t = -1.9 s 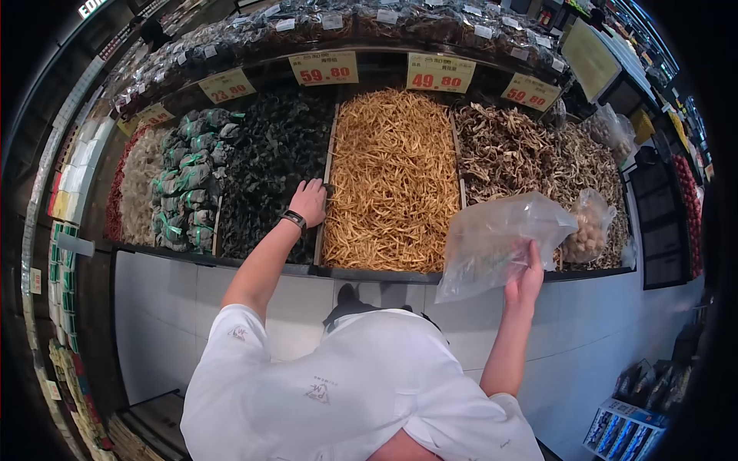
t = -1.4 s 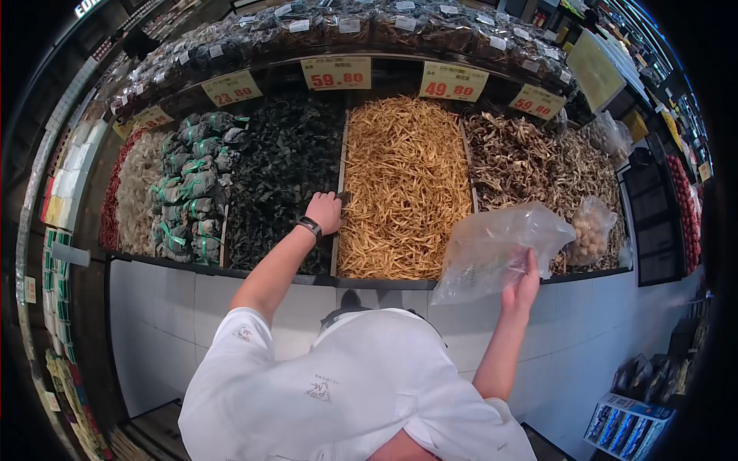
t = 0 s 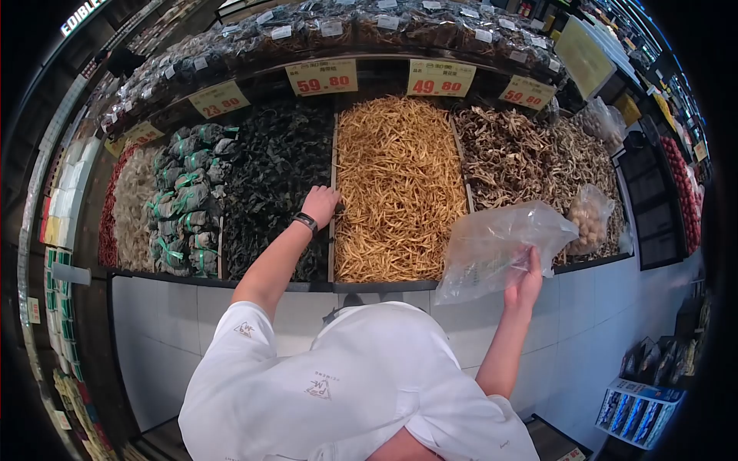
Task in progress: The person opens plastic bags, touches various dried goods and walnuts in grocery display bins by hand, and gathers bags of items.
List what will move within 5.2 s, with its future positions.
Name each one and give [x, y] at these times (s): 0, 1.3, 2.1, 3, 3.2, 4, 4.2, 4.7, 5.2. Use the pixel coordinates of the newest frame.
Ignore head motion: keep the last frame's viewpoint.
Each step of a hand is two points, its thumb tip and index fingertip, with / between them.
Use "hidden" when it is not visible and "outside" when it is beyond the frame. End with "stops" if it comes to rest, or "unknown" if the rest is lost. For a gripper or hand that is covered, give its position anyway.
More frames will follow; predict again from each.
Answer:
empty clear plastic bag: [498, 248] [491, 234] [501, 282] [558, 344] [571, 328] [613, 256] [616, 246] [621, 240] [622, 242]
left hand: [330, 206]/[334, 201] [273, 194]/[252, 173] [479, 325]/[503, 291] [581, 344]/[574, 330] [589, 332]/[584, 322] [622, 251]/[623, 248] [625, 241]/[625, 235] [624, 243]/[627, 230] [622, 250]/[627, 237]
right hand: [535, 250]/[529, 244] [529, 236]/[523, 229] [503, 286]/[507, 270] [558, 343]/[563, 339] [571, 330]/[573, 324] [609, 308]/[611, 302] [607, 315]/[605, 311] [609, 329]/[606, 329] [616, 300]/[612, 301]

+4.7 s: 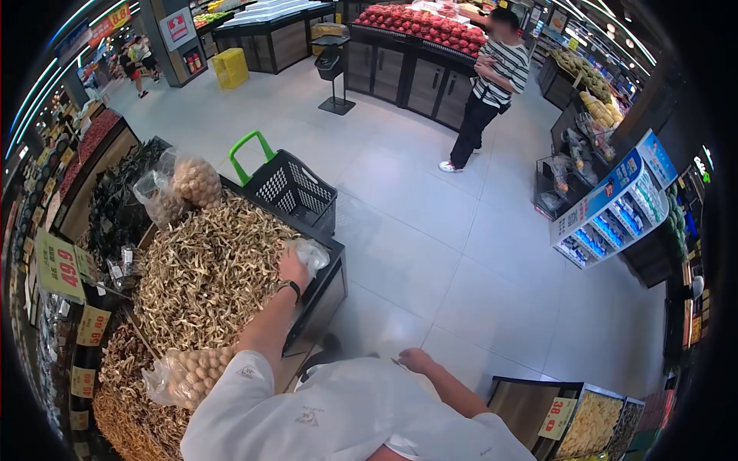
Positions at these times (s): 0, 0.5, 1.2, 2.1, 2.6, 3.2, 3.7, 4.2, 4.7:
left hand: [304, 263]/[291, 245] [314, 270]/[303, 250] [314, 271]/[307, 248] [315, 271]/[311, 269] [317, 275]/[307, 271] [325, 283]/[316, 279] [279, 285]/[274, 280] [183, 380]/[167, 409] [171, 380]/[167, 388]
right hand: [399, 360]/[401, 355] [376, 319]/[378, 318] [376, 276]/[377, 277] [377, 262]/[380, 266] [386, 271]/[387, 271] [352, 272]/[353, 274] [368, 272]/[370, 273] [352, 266]/[352, 268] [361, 275]/[363, 277]

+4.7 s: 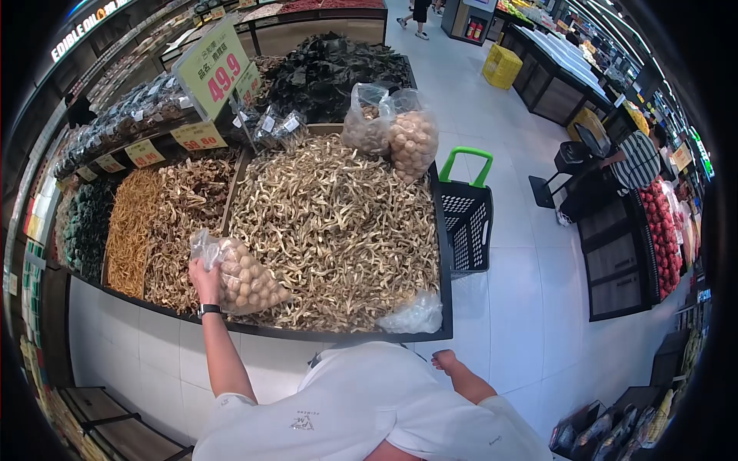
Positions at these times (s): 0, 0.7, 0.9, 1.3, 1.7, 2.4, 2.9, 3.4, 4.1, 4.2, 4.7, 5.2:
clear plastic walnut bag: [239, 277] [242, 283] [254, 287] [430, 307] [542, 300] [578, 226] [565, 156] [524, 95] [454, 43] [444, 37] [387, 19] [337, 14]
left hand: [214, 261]/[205, 260] [213, 270]/[215, 265] [224, 280]/[226, 271] [457, 313]/[450, 317] [597, 303]/[597, 303] [611, 208]/[610, 210] [588, 140]/[586, 141] [537, 82]/[535, 83] [468, 21]/[466, 22] [458, 16]/[457, 16] outside outside
right hand: [432, 355]/[430, 356] [436, 354]/[434, 355] [448, 357]/[445, 358] [489, 341]/[484, 340] [564, 307]/[549, 303] [592, 223]/[583, 216] [584, 145]/[576, 139] unknown

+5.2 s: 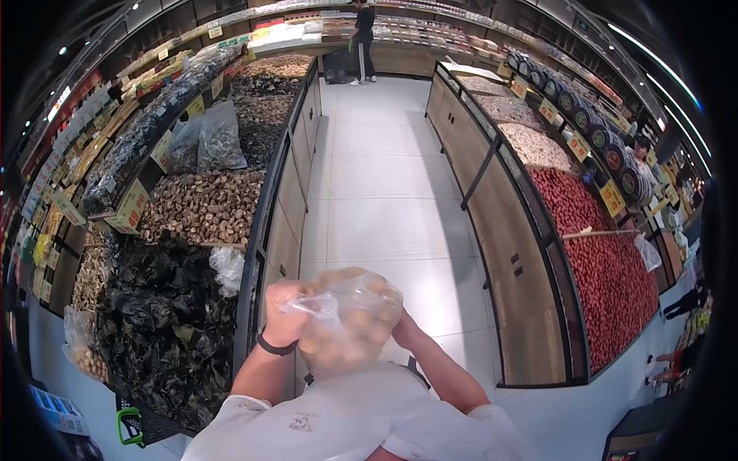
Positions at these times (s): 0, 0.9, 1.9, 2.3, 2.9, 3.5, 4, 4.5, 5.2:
clear plastic walnut bag: [348, 319] [362, 110] [336, 66] [324, 59] [306, 61] [297, 62] [292, 63] stops
left hand: [317, 300]/[303, 310] [341, 93]/[339, 92] [321, 51]/[319, 50] [308, 49]/[307, 48] [288, 58]/[289, 58] [277, 64]/[279, 64] [275, 65]/[277, 65] [274, 66]/[275, 67] [290, 65]/[292, 68]

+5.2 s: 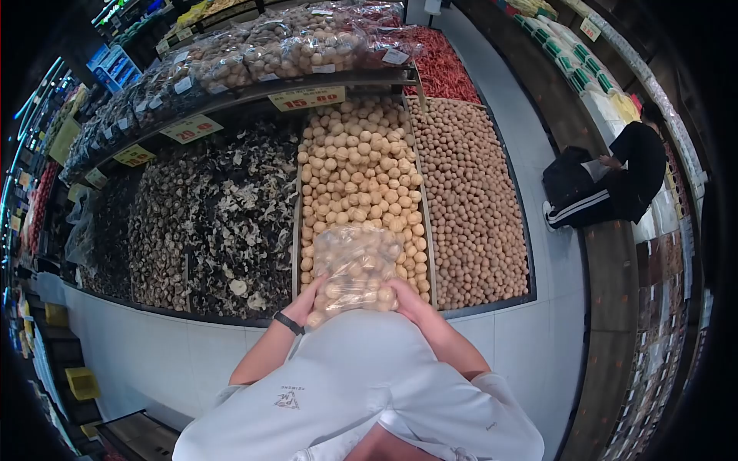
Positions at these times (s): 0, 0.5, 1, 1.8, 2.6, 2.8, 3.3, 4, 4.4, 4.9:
clear plastic walnut bag: [355, 271] [351, 240] [349, 256] [355, 251] [360, 256] [361, 257] [358, 252] [354, 229] [352, 216] [350, 213]
left hand: [326, 274]/[341, 279] [337, 221]/[352, 227] [332, 254]/[345, 256] [343, 243]/[352, 240] [335, 311]/[323, 305] [333, 314]/[322, 314] [324, 297]/[321, 305] [287, 211]/[286, 222] [270, 182]/[271, 191] [279, 177]/[284, 188]
right hand: [382, 283]/[377, 278] [372, 232]/[362, 232] [368, 263]/[360, 261] [381, 245]/[371, 247] [386, 296]/[389, 272] [390, 295]/[397, 275] [398, 280]/[401, 261] [419, 218]/[412, 209] [435, 188]/[429, 178] [372, 233]/[391, 202]

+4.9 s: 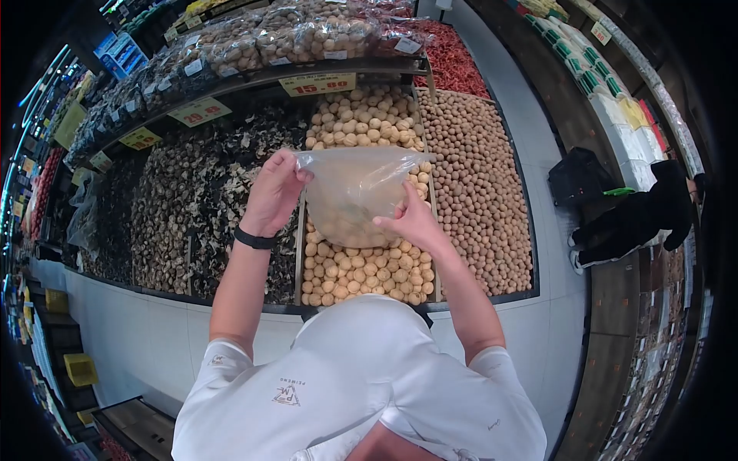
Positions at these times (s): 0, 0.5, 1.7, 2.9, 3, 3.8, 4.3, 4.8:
clear plastic walnut bag: [359, 194] [397, 184] [374, 185] [308, 301] [297, 305] [287, 301] [303, 291] [314, 267]
left hand: [290, 153]/[294, 165] [316, 199]/[315, 192] [332, 229]/[299, 187] [298, 310]/[302, 300] [288, 307]/[285, 289] [275, 293]/[278, 285] [289, 278]/[296, 270] [306, 236]/[304, 253]
right hand: [380, 216]/[400, 187] [407, 184]/[414, 187] [383, 190]/[388, 176] [305, 291]/[302, 291] [296, 295]/[293, 300] [339, 273]/[340, 243] [378, 249]/[404, 218] [368, 212]/[387, 185]

